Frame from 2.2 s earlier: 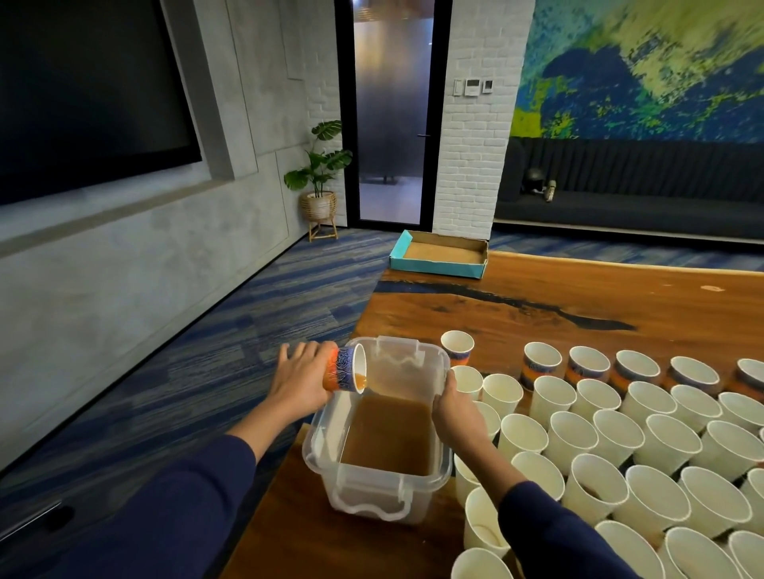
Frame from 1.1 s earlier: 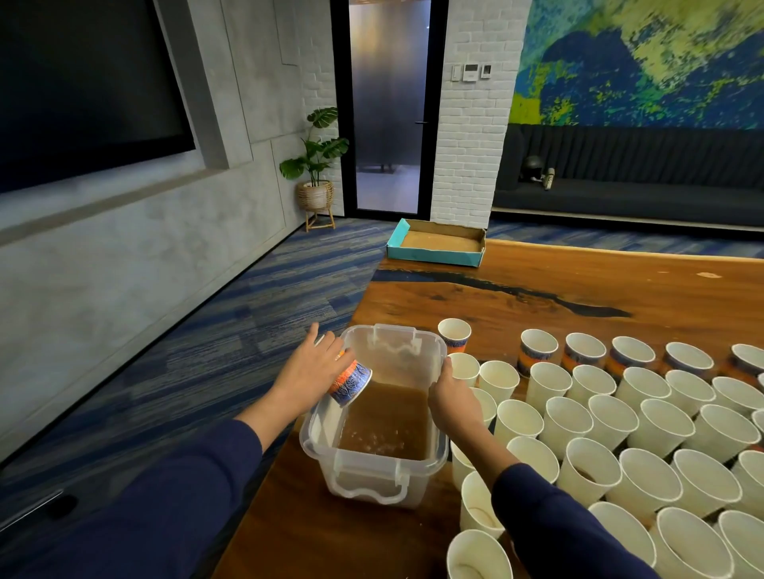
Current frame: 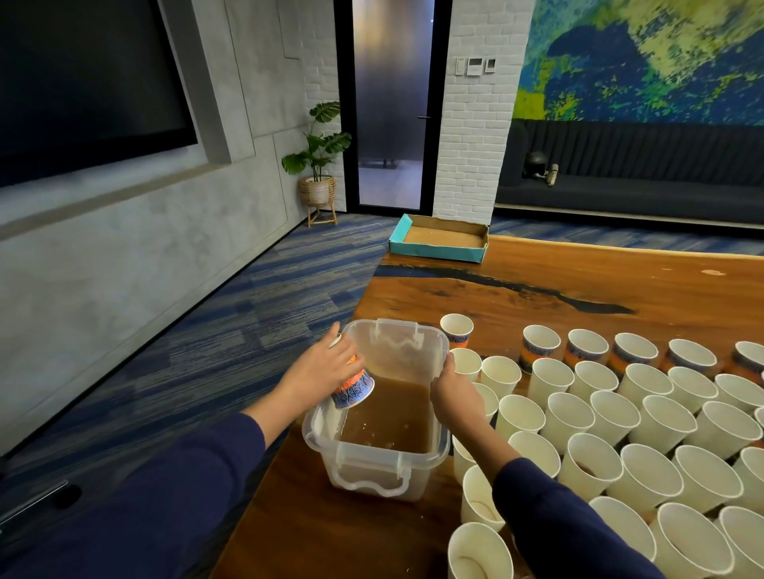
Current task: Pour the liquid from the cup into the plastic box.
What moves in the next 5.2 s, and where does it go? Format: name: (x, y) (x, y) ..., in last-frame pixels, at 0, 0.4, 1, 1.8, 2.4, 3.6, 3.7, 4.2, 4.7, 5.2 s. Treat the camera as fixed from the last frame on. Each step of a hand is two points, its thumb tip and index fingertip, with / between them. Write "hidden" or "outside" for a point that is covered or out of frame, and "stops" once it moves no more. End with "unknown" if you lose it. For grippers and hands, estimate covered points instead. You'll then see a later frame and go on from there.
orange and blue patterned paper cup: (351, 386) (351, 338) (386, 436) (400, 551) stops
orange and blue patterned paper cup: (456, 330) (456, 330) (456, 330) (456, 330) (456, 330) (453, 330) (454, 329) (445, 277) (395, 318) (354, 342)
left hand: (335, 363)/(361, 347) (352, 365)/(331, 320) (331, 423)/(330, 374) (327, 411)/(324, 362) (353, 352)/(345, 331) (350, 344)/(347, 317) (350, 344)/(347, 317) (369, 334)/(353, 301) (407, 357)/(387, 316) (349, 366)/(342, 316)
right hand: (433, 380)/(448, 345) (394, 347)/(412, 320) (383, 482)/(375, 395) outside/(369, 488) (449, 339)/(462, 330) (437, 336)/(467, 325) (438, 335)/(466, 324) (432, 282)/(457, 254) (386, 329)/(397, 286) (430, 391)/(443, 354)

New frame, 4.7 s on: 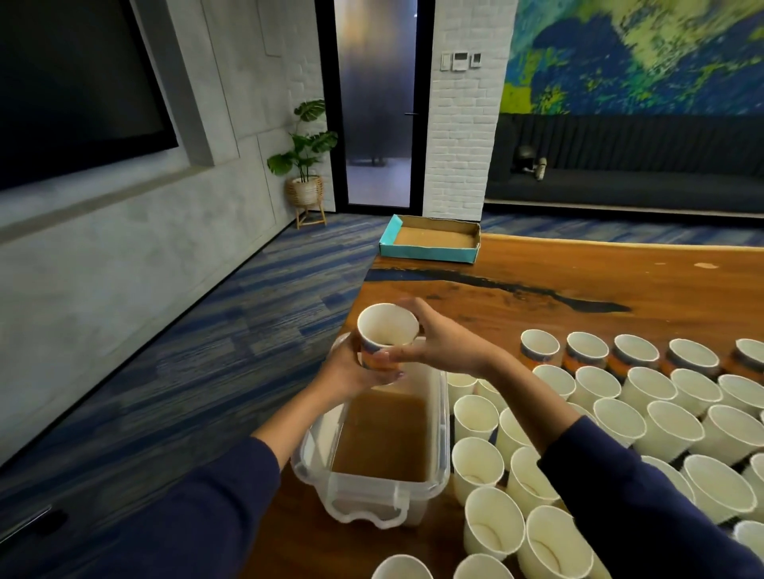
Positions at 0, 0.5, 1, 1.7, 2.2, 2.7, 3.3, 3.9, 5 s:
orange and blue patterned paper cup: (387, 335) (344, 360) (337, 371) (350, 368) (359, 425) (370, 389) (373, 401) outside outside
left hand: (401, 376)/(378, 332) (340, 387)/(330, 333) (322, 386)/(329, 334) (324, 373)/(351, 331) (321, 399)/(363, 389) (350, 404)/(370, 360) (359, 451)/(366, 386) (308, 435)/(304, 378) (328, 383)/(325, 360)
right hand: (378, 351)/(388, 301) (426, 410)/(439, 368) (430, 415)/(440, 371) (428, 413)/(441, 370) (425, 417)/(443, 371) (430, 403)/(439, 375) (367, 429)/(377, 361) outside/(302, 525) (499, 389)/(502, 375)

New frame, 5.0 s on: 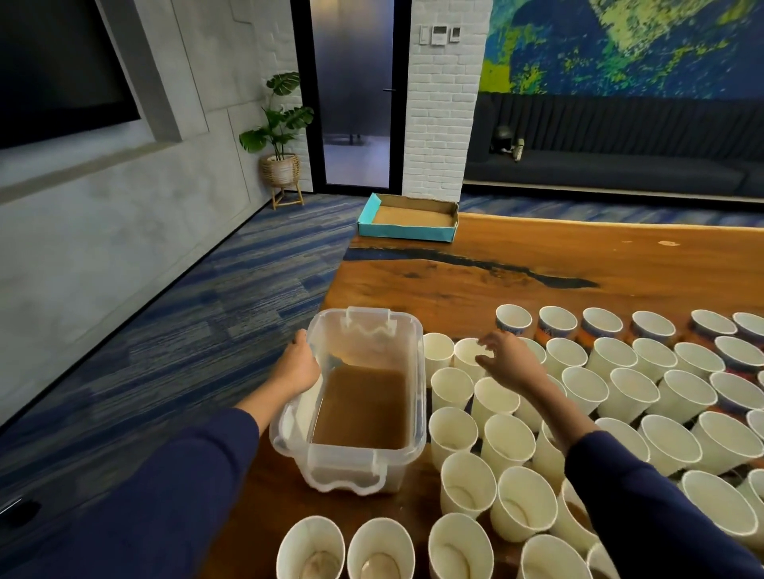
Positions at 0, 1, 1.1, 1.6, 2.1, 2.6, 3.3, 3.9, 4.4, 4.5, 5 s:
white paper cup: (539, 404) (539, 404) (539, 404) (535, 394) (532, 392) (505, 326) (371, 352) (342, 374) (342, 385) (344, 388) (349, 378)
left hand: (307, 358)/(303, 336) (311, 350)/(307, 318) (312, 350)/(307, 318) (313, 353)/(307, 319) (312, 356)/(307, 323) (369, 343)/(346, 295) (371, 379)/(371, 321) (332, 383)/(347, 336) (313, 371)/(353, 339) (316, 367)/(358, 343) (336, 398)/(348, 347)
right hand: (474, 359)/(477, 346) (489, 377)/(499, 360) (483, 391)/(490, 367) (519, 399)/(542, 363) (518, 394)/(541, 361) (493, 338)/(504, 292) (374, 331)/(390, 303) (415, 386)/(417, 366) (416, 401)/(415, 362) (417, 401)/(415, 364) (404, 382)/(412, 360)

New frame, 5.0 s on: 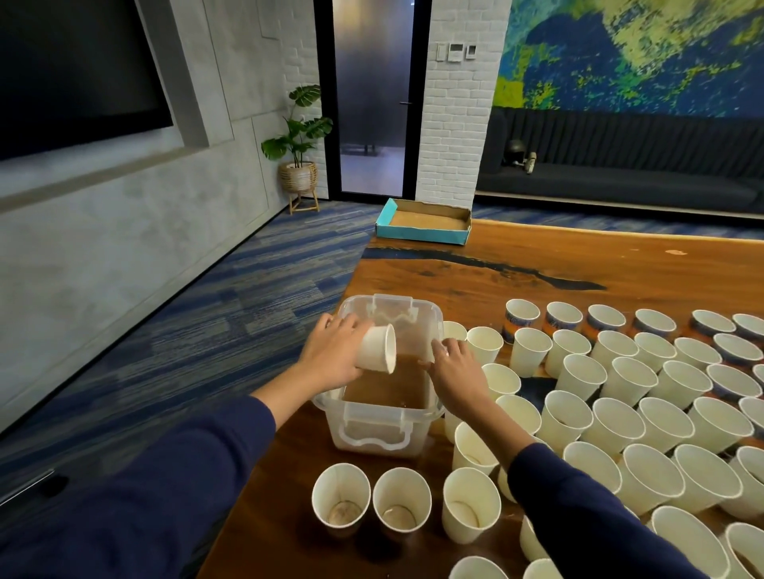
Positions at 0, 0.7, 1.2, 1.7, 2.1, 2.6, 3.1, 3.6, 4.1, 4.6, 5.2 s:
white paper cup: (375, 349) (370, 364) (337, 528) outside (368, 557) (367, 543) stops
white paper cup: (565, 418) (565, 418) (565, 418) (565, 418) (565, 418) (565, 418) (565, 418) (562, 420) (575, 382) (580, 379) (568, 300)
white paper cup: (591, 470) (591, 470) (591, 470) (591, 470) (591, 470) (591, 470) (591, 470) (591, 470) (594, 476) (592, 475) (521, 350)
left hand: (363, 365)/(374, 322) (350, 399)/(358, 344) (330, 383)/(314, 354) (329, 380)/(312, 354) (331, 382)/(316, 354) (360, 370)/(352, 333) (482, 378)/(486, 351) (576, 459)/(569, 418) (601, 489)/(598, 437) (606, 496)/(594, 434) (546, 346)/(517, 319)
right hand: (423, 355)/(430, 338) (367, 380)/(361, 317) (341, 546)/(306, 471) outside/(306, 547) (370, 578)/(327, 510) (398, 454)/(387, 415) (545, 412)/(544, 365) (557, 431)/(549, 383) (563, 390)/(566, 343) (566, 387)/(573, 338) (550, 291)/(591, 251)

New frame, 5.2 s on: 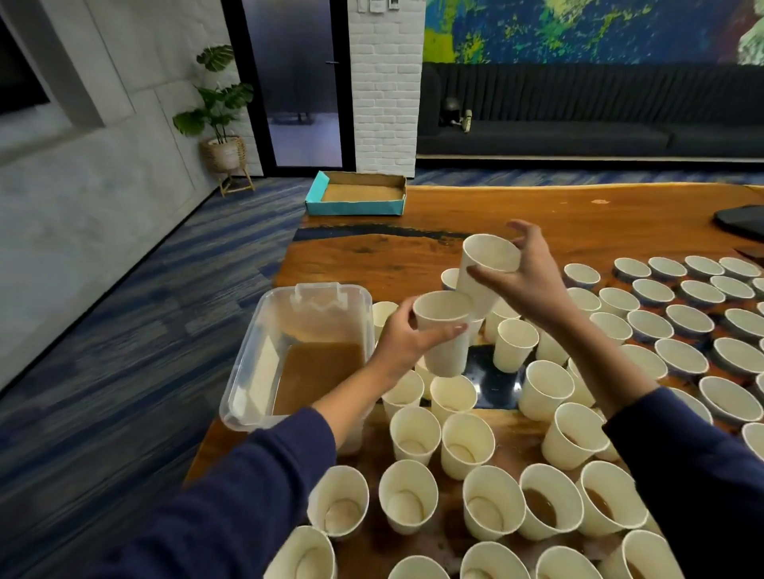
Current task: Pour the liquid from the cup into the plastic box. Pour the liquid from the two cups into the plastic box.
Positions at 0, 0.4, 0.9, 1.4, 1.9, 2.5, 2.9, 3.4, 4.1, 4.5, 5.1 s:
white paper cup: (486, 273) (403, 305) (365, 324) (347, 332) (352, 332) (342, 335) (345, 334) (302, 334) outside outside outside
white paper cup: (444, 332) (337, 308) (283, 329) (263, 306) (261, 303) (269, 338) (267, 338) (237, 342) (190, 498) (211, 509) (203, 521)
left hand: (467, 326)/(439, 298) (359, 327)/(333, 278) (299, 352)/(298, 291) (262, 356)/(290, 304) (243, 346)/(289, 309) (255, 362)/(291, 350) (259, 364)/(299, 347) (262, 356)/(225, 293) (193, 526)/(197, 455) (207, 540)/(215, 445) (354, 374)/(357, 350)
right hand: (467, 266)/(506, 218) (380, 305)/(417, 233) (349, 341)/(363, 263) (332, 352)/(345, 298) (348, 362)/(312, 340) (387, 377)/(345, 373) (372, 377)/(333, 370) (289, 357)/(297, 274) outside outside/(180, 561) (421, 360)/(420, 329)

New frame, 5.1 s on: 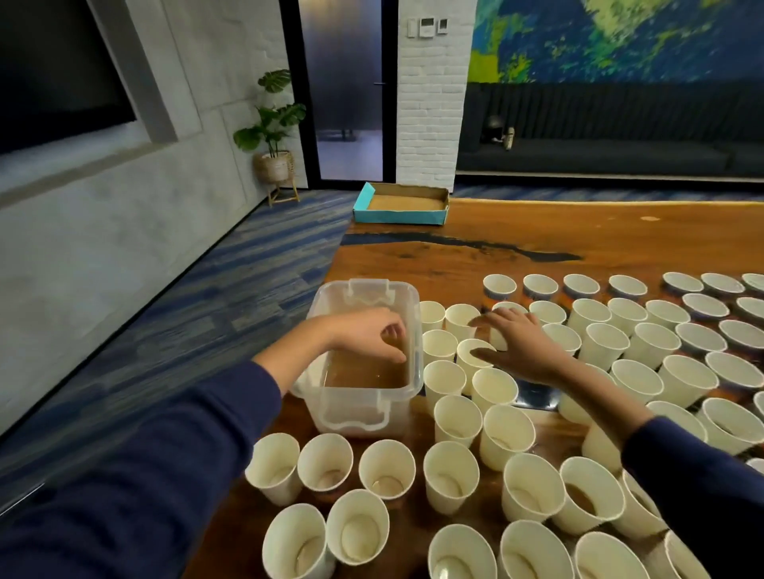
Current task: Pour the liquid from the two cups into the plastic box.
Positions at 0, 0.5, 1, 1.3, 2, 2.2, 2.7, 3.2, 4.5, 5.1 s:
white paper cup: (507, 318) (507, 318) (506, 320) (503, 326) (532, 303) (548, 296) (575, 291) (570, 291) (474, 259) (425, 297)
white paper cup: (561, 340) (561, 340) (561, 340) (561, 340) (561, 340) (561, 340) (561, 342) (562, 339) (422, 260) (351, 289)
white paper cup: (462, 321) (462, 321) (466, 318) (466, 322) (477, 332) (476, 332) (476, 332) (476, 332) (476, 332) hidden
left hand: (408, 354)/(409, 335) (465, 317)/(461, 297) (479, 331)/(466, 290) (472, 332)/(462, 300) (498, 334)/(479, 297) (531, 341)/(515, 310) (572, 351)/(550, 314) (581, 347)/(550, 316) (444, 266)/(413, 237) (369, 311)/(358, 264)
right hand: (468, 348)/(467, 320) (531, 332)/(552, 316) (498, 329)/(512, 288) (495, 331)/(505, 296) (519, 306)/(532, 275) (535, 293)/(553, 264) (560, 291)/(581, 263) (556, 291)/(577, 263) (453, 275)/(473, 216) (415, 309)/(394, 263)

